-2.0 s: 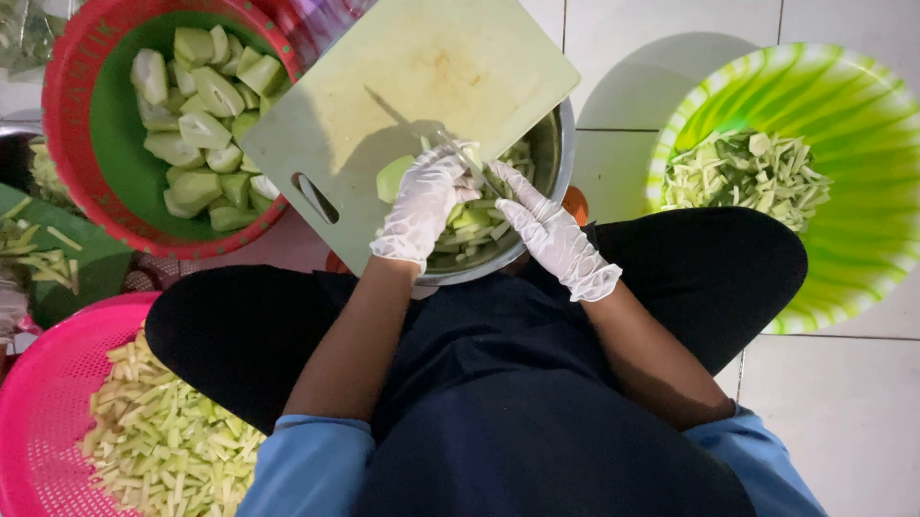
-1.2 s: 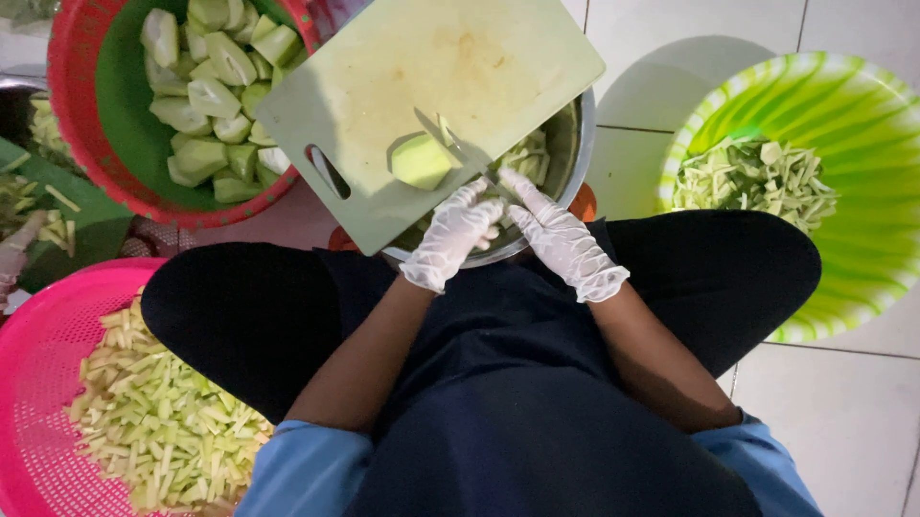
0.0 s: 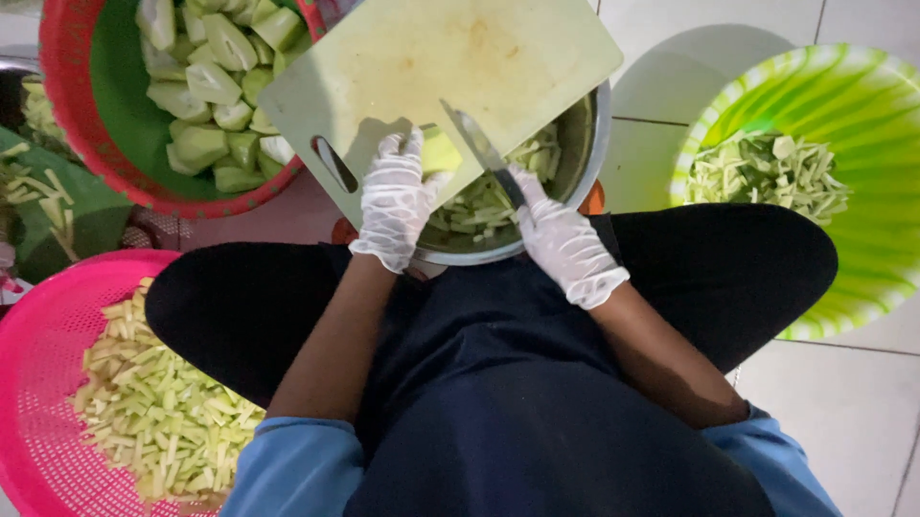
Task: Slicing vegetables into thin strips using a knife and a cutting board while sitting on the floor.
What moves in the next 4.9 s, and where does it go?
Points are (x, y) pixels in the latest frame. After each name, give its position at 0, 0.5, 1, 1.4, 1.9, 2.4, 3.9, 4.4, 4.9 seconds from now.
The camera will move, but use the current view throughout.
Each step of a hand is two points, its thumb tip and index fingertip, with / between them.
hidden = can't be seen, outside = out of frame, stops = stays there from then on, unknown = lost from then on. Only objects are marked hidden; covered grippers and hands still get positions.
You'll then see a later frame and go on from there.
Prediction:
kitchen knife with pale handle: (503, 175) (485, 182) (470, 169) (519, 194) (543, 167) (525, 155) (508, 155) (509, 183) (491, 171)
pale green vegetable slice: hidden hidden hidden hidden (492, 125) (491, 126) (505, 181) (483, 149) (503, 180)
left hand: (447, 176)/(415, 131) (449, 180)/(423, 136) (453, 178)/(426, 133) (437, 122)/(419, 95) (485, 111)/(468, 99) (484, 116)/(484, 100) (498, 165)/(504, 156) (490, 163)/(489, 122) (489, 156)/(504, 148)
right hand: (524, 213)/(515, 169) (513, 229)/(495, 179) (501, 224)/(481, 169) (517, 201)/(509, 163) (540, 195)/(539, 138) (524, 178)/(525, 143) (517, 187)/(508, 147) (508, 208)/(506, 158) (511, 203)/(509, 146)

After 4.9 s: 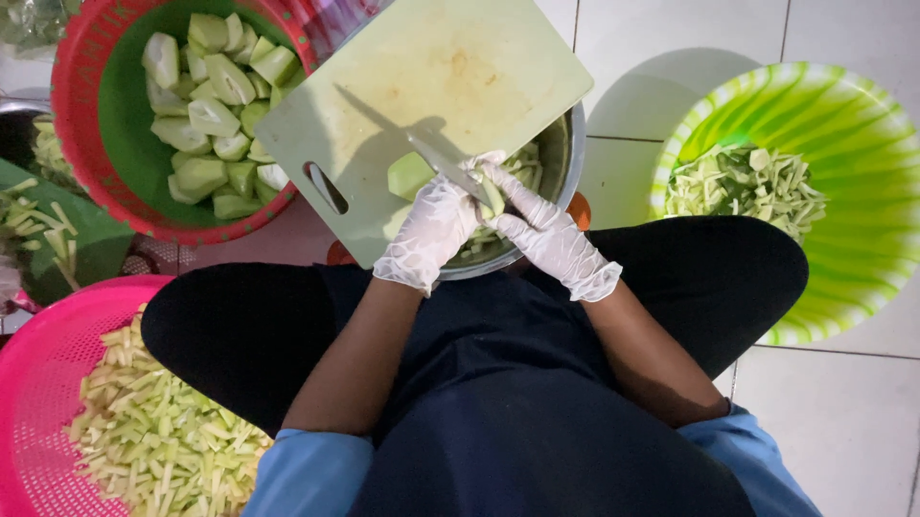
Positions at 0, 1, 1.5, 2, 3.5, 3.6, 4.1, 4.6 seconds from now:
kitchen knife with pale handle: (474, 188) (520, 193) (501, 197) (485, 184) (453, 187) stops
peeled green vegetable chunk: (410, 175) (419, 168) (422, 168) (429, 168) (421, 174) stops
left hand: (474, 174)/(488, 166) (428, 167)/(406, 134) (450, 177)/(405, 143) (439, 197)/(412, 151) (440, 202)/(425, 176) (441, 201)/(428, 175) (441, 202)/(433, 179) (443, 203)/(435, 188)
right hand: (494, 218)/(491, 165) (520, 193)/(530, 148) (502, 195)/(504, 169) (510, 229)/(494, 184) (492, 240)/(468, 193) stops

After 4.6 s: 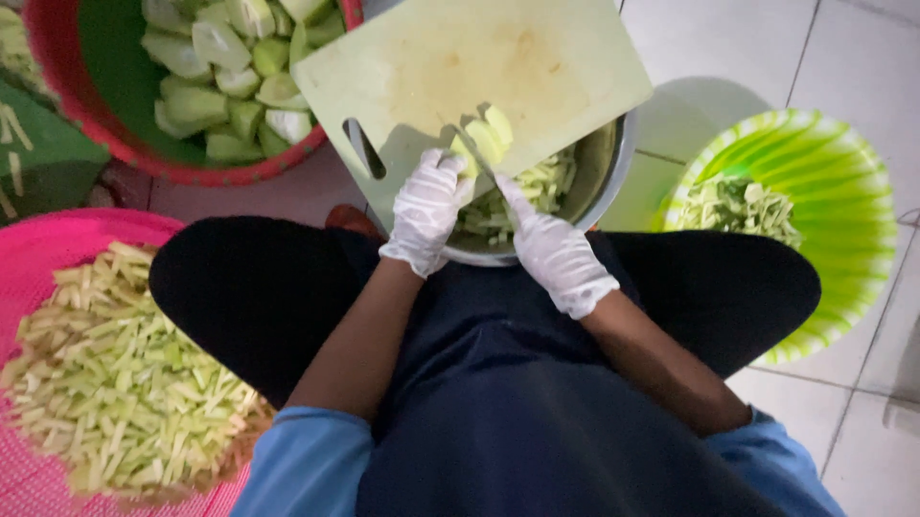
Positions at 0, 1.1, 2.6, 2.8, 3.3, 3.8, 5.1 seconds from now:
kitchen knife with pale handle: (489, 171) (481, 181) (481, 192) (484, 220) (474, 210) (498, 209) (515, 198)
peeled green vegetable chunk: (466, 154) (474, 153) (478, 135) stops
pale green vegetable slice: hidden hidden (439, 162) (420, 170) (436, 176) (463, 183) (481, 180)
left hand: (473, 184)/(467, 167) (469, 183)/(460, 177) (436, 174)/(427, 161) (425, 175)/(415, 156) (449, 201)/(451, 180) (476, 221)/(474, 210) (472, 190)/(476, 139)
right hand: (523, 229)/(506, 178) (516, 232)/(496, 183) (501, 236)/(474, 195) (485, 241)/(479, 195) (483, 233)/(476, 186) (504, 228)/(500, 181) (529, 227)/(530, 191)

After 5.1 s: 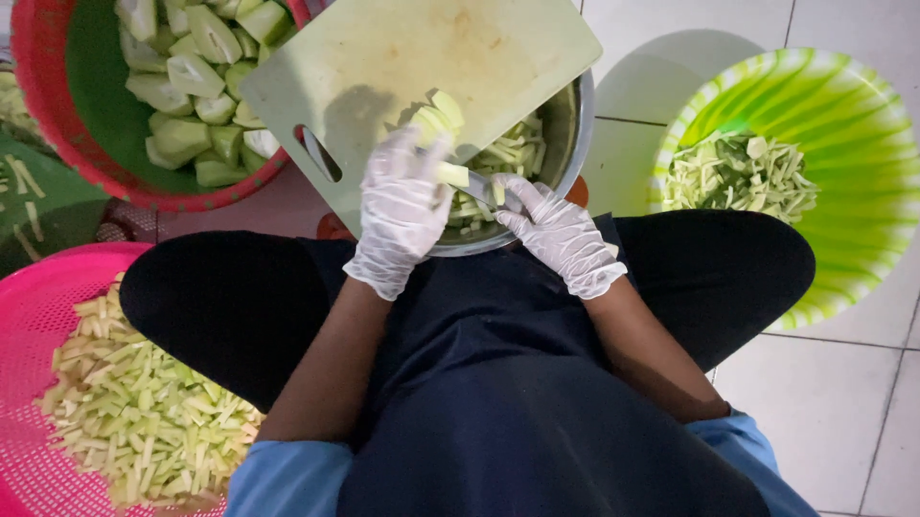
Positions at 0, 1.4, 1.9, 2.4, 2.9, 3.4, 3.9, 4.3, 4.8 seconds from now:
kitchen knife with pale handle: (486, 191) (473, 183) (494, 184) (491, 185) (485, 184) (476, 172) (482, 205) (478, 201) (477, 184)
pale green vegetable slice: (453, 175) (488, 201) hidden hidden hidden hidden hidden hidden hidden
pale green vegetable slice: hidden hidden hidden hidden (426, 153) (486, 194) (478, 179) (478, 175) (497, 200)
left hand: (445, 186)/(441, 134) (477, 194)/(485, 189) (423, 148)/(413, 115) (443, 142)/(420, 112) (427, 155)/(415, 130) (483, 191)/(480, 178) (461, 171)/(478, 153) (462, 175)/(476, 145) (479, 197)/(491, 195)
right hand: (502, 219)/(501, 182) (487, 214)/(485, 167) (512, 207)/(507, 170) (507, 212)/(503, 172) (502, 214)/(497, 166) (500, 217)/(498, 163) (492, 234)/(491, 182) stops

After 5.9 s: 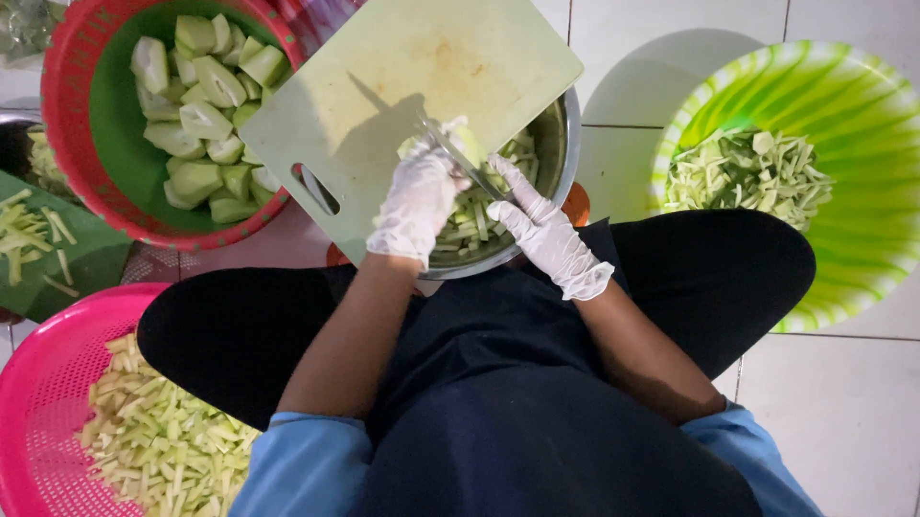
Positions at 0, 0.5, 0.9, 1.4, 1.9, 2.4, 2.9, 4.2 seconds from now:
kitchen knife with pale handle: (480, 180) (476, 174) (478, 184) (484, 202) (468, 200) (506, 183) (502, 178) (472, 179)
pale green vegetable slice: (466, 145) (482, 170) (476, 168) (473, 172) (464, 170) hidden hidden hidden
left hand: (458, 140)/(455, 122) (475, 177)/(480, 170) (463, 171)/(467, 152) (471, 183)/(475, 159) (491, 204)/(468, 167) (482, 161)/(462, 120) (469, 151)/(460, 136) (483, 192)/(486, 182)
right hand: (488, 205)/(491, 156) (495, 203)/(489, 151) (495, 215)/(492, 165) (493, 225)/(487, 177) (490, 229)/(484, 182) (513, 203)/(510, 155) (513, 205)/(511, 158) (493, 211)/(488, 166)

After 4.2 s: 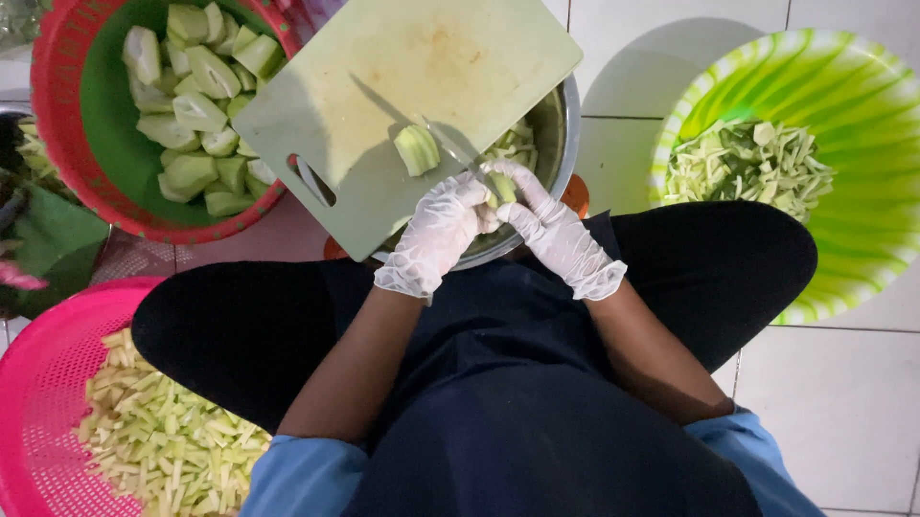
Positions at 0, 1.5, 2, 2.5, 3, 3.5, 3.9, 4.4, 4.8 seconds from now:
kitchen knife with pale handle: (477, 175) (486, 186) (480, 186) (467, 199) (455, 187) (461, 177) (470, 172) (512, 172) (505, 172)
peeled green vegetable chunk: (417, 149) (424, 149) (426, 146) (427, 140) (427, 140) (427, 140) (427, 140) (427, 140) (440, 131)
pale green vegetable slice: hidden hidden (412, 138) (463, 160) (465, 171) (477, 183) (492, 176) hidden hidden
left hand: (487, 188)/(490, 179) (405, 153)/(406, 122) (404, 138)/(400, 108) (451, 148)/(462, 123) (440, 150)/(459, 128) (417, 148)/(457, 136) (505, 171)/(496, 160) (490, 217)/(482, 188) (450, 137)/(422, 116)
right hand: (497, 208)/(493, 162) (503, 213)/(506, 168) (496, 216)/(491, 170) (480, 227)/(474, 174) (477, 222)/(476, 167) (485, 212)/(484, 161) (494, 209)/(497, 162) (520, 192)/(522, 150) (507, 187)/(513, 153)

